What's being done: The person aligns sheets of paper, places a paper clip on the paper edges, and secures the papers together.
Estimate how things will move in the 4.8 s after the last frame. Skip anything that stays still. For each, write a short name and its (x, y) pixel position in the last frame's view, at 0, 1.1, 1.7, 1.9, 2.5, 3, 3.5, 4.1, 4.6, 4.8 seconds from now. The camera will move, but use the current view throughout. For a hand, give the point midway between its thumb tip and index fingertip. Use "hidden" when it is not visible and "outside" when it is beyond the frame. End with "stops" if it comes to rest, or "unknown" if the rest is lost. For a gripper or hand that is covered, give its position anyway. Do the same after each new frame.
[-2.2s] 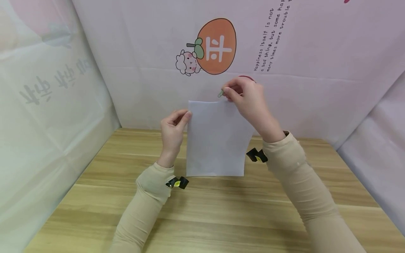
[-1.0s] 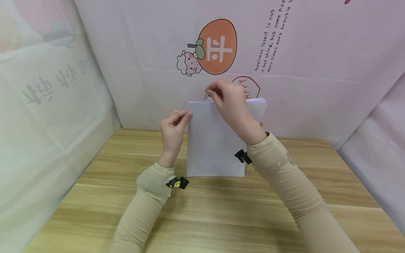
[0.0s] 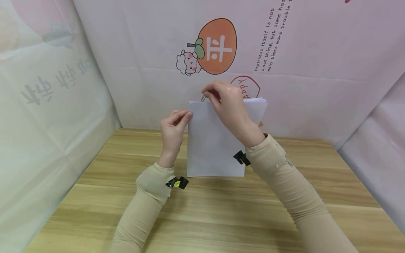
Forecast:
right hand: (208, 92) (206, 95) (206, 97) (205, 98) (206, 98) (207, 99) stops

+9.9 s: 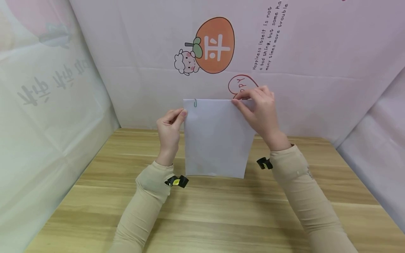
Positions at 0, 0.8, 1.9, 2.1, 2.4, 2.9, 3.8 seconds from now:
right hand: (239, 99) (250, 99) (256, 108) (255, 110) (253, 114) (251, 122) (250, 125)

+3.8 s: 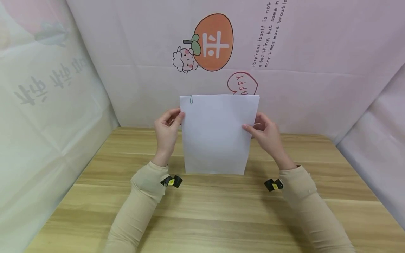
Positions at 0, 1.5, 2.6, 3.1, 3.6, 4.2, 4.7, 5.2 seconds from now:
stack of white paper: (216, 136) (221, 142) (223, 151) (223, 155) (221, 156) stops
green paper clip: (191, 100) (196, 101) (198, 110) (201, 114) (201, 115) (202, 117) (203, 119) (204, 120)
left hand: (187, 111) (193, 114) (196, 122) (198, 126) (198, 126) (199, 128) (199, 131) (201, 140)
right hand: (249, 122) (254, 123) (252, 128) (252, 134) (253, 138) stops

